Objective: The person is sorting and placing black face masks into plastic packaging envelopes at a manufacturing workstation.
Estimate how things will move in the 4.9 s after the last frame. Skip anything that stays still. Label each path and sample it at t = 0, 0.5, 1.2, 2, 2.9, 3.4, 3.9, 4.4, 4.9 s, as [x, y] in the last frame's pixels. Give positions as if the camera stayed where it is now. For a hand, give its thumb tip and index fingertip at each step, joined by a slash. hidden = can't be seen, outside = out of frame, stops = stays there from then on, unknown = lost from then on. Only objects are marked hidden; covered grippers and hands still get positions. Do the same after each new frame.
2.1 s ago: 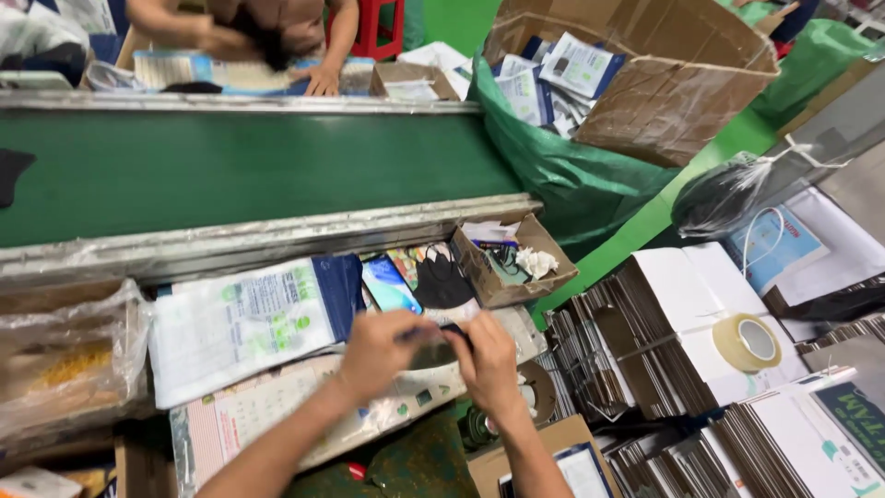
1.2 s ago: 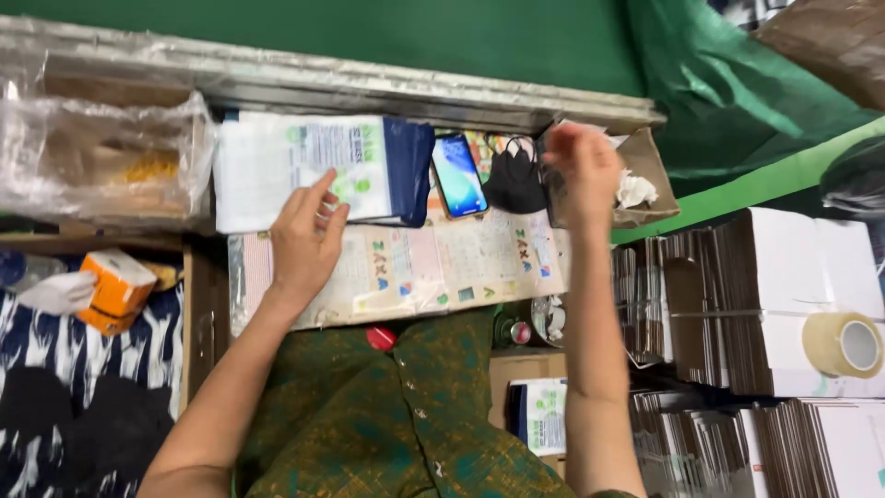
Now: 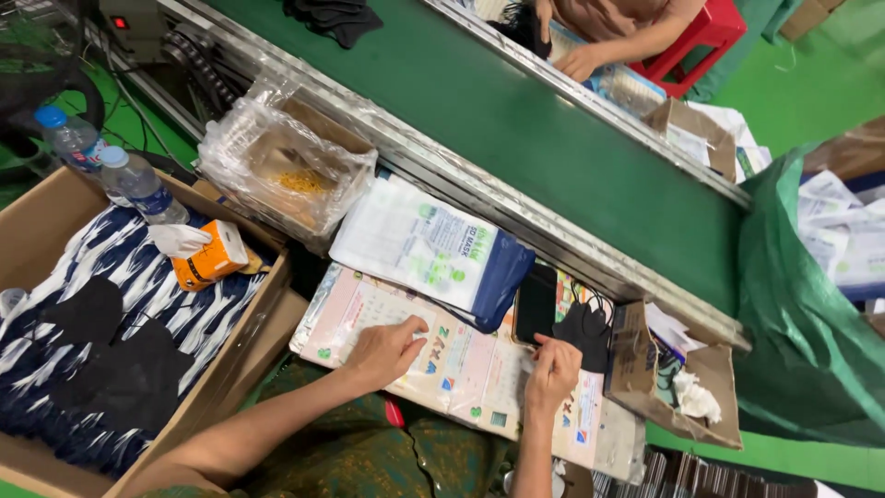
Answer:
stack of black face masks: [335, 17] [335, 17] [335, 17] [407, 36] [586, 416] [556, 353] [497, 396] [494, 411] [553, 372]
left hand: [422, 342]/[420, 330] [437, 316]/[435, 300] [501, 188]/[505, 156] [427, 87]/[418, 20] [483, 299]/[495, 273] [507, 392]/[513, 358] [475, 398]/[496, 337] [477, 416]/[514, 372] [479, 283]/[471, 263]
right hand: [549, 340]/[536, 356] [554, 348]/[539, 363] [563, 355]/[549, 370] [565, 357]/[551, 373] [588, 387]/[597, 360] [540, 384]/[576, 379] [482, 412]/[493, 393] [478, 403]/[514, 360] [515, 380]/[532, 371]

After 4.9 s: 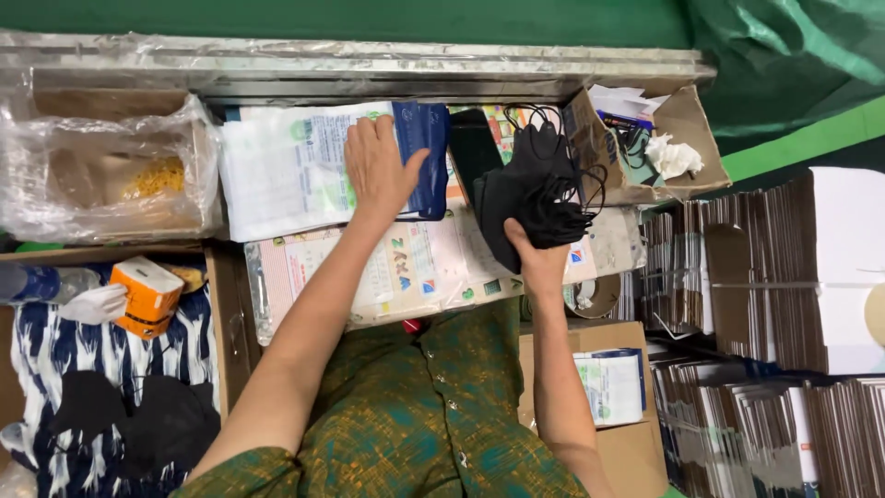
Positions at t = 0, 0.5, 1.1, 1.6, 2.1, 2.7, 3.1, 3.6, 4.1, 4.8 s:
stack of black face masks: [532, 210] [520, 214] [520, 209] [518, 211] [498, 202] hidden hidden hidden hidden hidden
white and blue mask pouch: [329, 166] [315, 155] [336, 167] [333, 167] [430, 184] [519, 303] [525, 305] [558, 380] [455, 307] hidden
left hand: [421, 148]/[400, 130] [397, 158]/[378, 144] [421, 177]/[419, 173] [424, 166]/[425, 167] [435, 163]/[440, 132] [517, 245]/[531, 155] [513, 250]/[525, 209] [545, 259]/[550, 249] [482, 179]/[479, 154] [427, 169]/[421, 122]
right hand: [505, 228]/[521, 208] [500, 225]/[520, 207] [489, 222]/[504, 202] [489, 223]/[502, 198] [480, 197]/[505, 175] [515, 237]/[529, 232] [524, 244]/[519, 226] [563, 246]/[562, 240] [543, 205]/[548, 208] [600, 133]/[583, 125]

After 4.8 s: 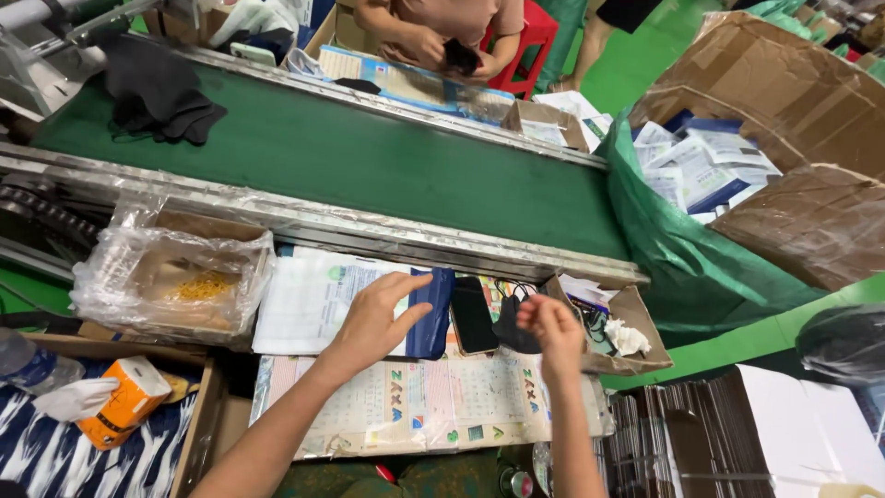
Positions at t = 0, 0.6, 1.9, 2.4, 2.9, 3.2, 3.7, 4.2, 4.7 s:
stack of black face masks: [166, 113] [166, 113] [166, 113] [166, 113] [360, 130] [470, 288] [532, 319] [481, 354] [472, 376]
left hand: [427, 305]/[426, 274] [415, 310]/[415, 293] [329, 166]/[338, 134] [324, 155]/[314, 98] [345, 163]/[346, 151] [462, 314]/[463, 295] [454, 354]/[450, 319] [467, 391]/[467, 352] [450, 406]/[458, 389]
right hand: [548, 302]/[535, 297] [486, 339]/[479, 337] [491, 339]/[484, 337] [491, 340]/[485, 339] [506, 333]/[507, 320] [502, 311]/[501, 281] [539, 341]/[548, 330] [468, 393]/[495, 349] [451, 389]/[468, 336]

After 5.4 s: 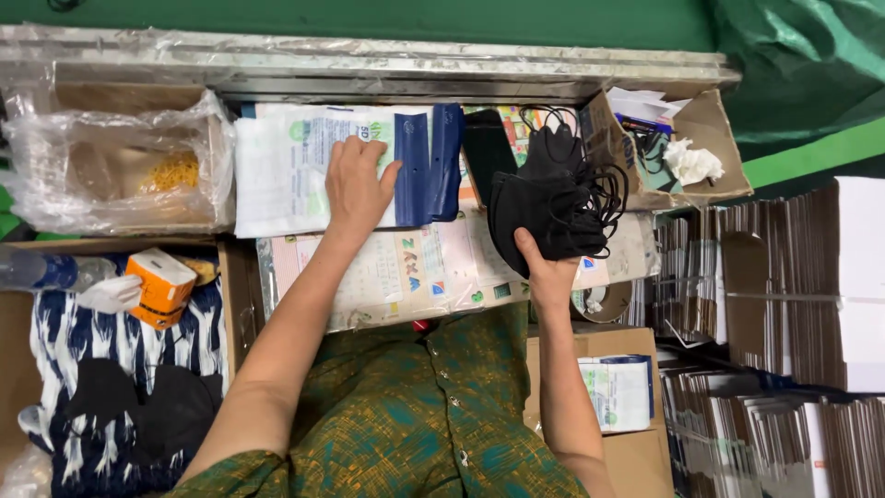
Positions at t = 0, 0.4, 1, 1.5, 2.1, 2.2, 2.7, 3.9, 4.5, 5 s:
stack of black face masks: [550, 216] [523, 222] [517, 216] [619, 424] hidden hidden hidden hidden hidden hidden
white and blue mask pouch: [335, 169] [321, 167] [329, 149] [425, 160] [484, 235] [486, 249] [527, 254] outside hidden hidden
left hand: [398, 166]/[383, 147] [388, 157]/[376, 145] [400, 144]/[398, 149] [464, 185]/[478, 113] [506, 234]/[521, 184] [510, 230]/[518, 197] [536, 225]/[541, 219] [465, 115]/outside outside outside
right hand: [520, 234]/[543, 213] [501, 237]/[519, 217] [484, 220]/[502, 184] [505, 210]/[518, 179] [516, 238]/[516, 215] [523, 240]/[519, 222] [567, 228]/[566, 222] [790, 42]/[761, 48] unknown

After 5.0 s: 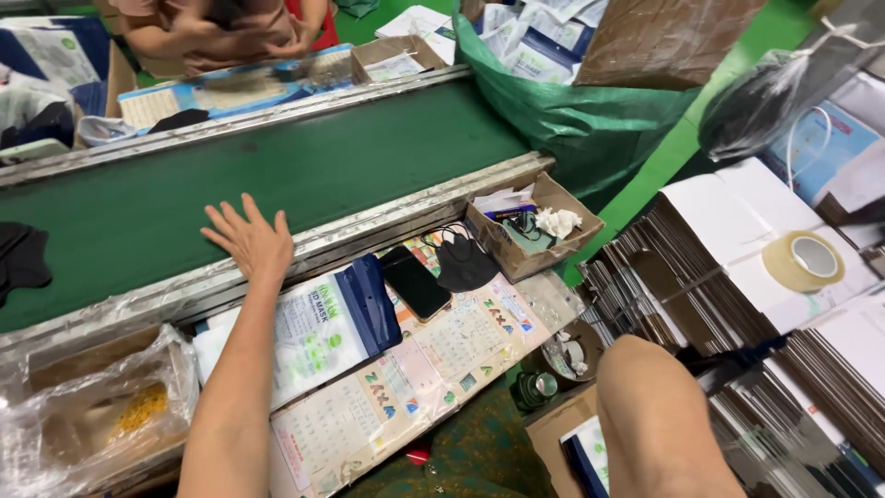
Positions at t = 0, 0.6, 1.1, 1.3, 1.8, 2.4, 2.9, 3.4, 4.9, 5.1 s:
stack of black face masks: [21, 259] [21, 259] [21, 259] [21, 259] [21, 259] [21, 259] [121, 244] [308, 256] [431, 384] [431, 390]
left hand: [282, 214]/[243, 196] [283, 216]/[244, 195] [283, 222]/[243, 197] [282, 223]/[243, 198] [280, 228]/[246, 202] [273, 226]/[241, 203] [203, 236]/[130, 192] [293, 279]/[295, 267] [449, 404]/[416, 344] [453, 411]/[440, 350]

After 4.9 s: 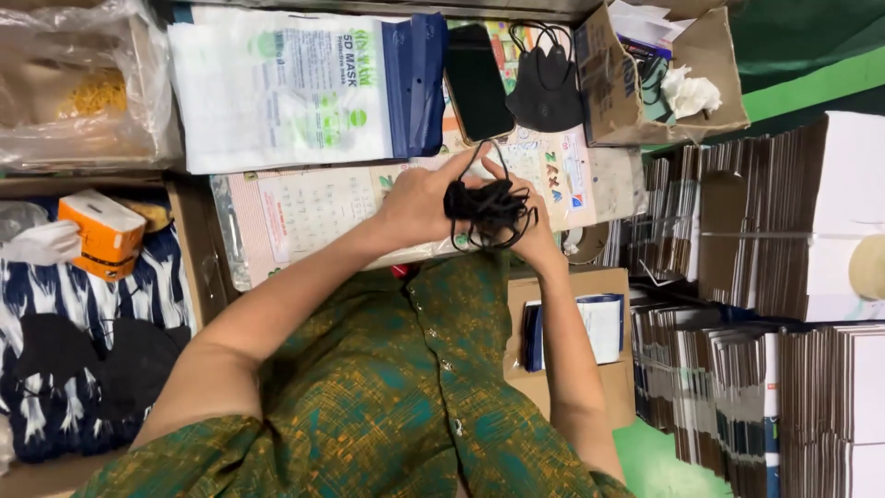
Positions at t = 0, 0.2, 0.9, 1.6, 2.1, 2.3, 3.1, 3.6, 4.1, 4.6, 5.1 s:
stack of black face masks: [488, 210] [489, 220] [555, 162] [506, 95] [461, 160] [443, 197] hidden hidden hidden hidden hidden
white and blue mask pouch: [307, 91] [307, 91] [290, 96] [306, 94] [354, 139] [366, 92] [430, 234] [448, 243] [501, 260] [508, 266] [487, 271]
left hand: [475, 227]/[481, 142] [476, 237]/[507, 169] [392, 95]/[367, 60] [400, 122]/[382, 118] [394, 152]/[399, 137] [373, 146]/[376, 110] [435, 264]/[433, 152] [460, 250]/[466, 208] [498, 245]/[514, 233] [506, 244]/[521, 235] [487, 263]/[491, 246]
right hand: [483, 224]/[493, 168] [472, 226]/[488, 158] [528, 180]/[570, 152] [490, 114]/[518, 112] [444, 178]/[462, 149] [435, 177]/[458, 150] [456, 249]/[460, 245] [472, 251]/[471, 236] [533, 247]/[542, 231] [537, 245]/[543, 237] [526, 254]/[527, 240]

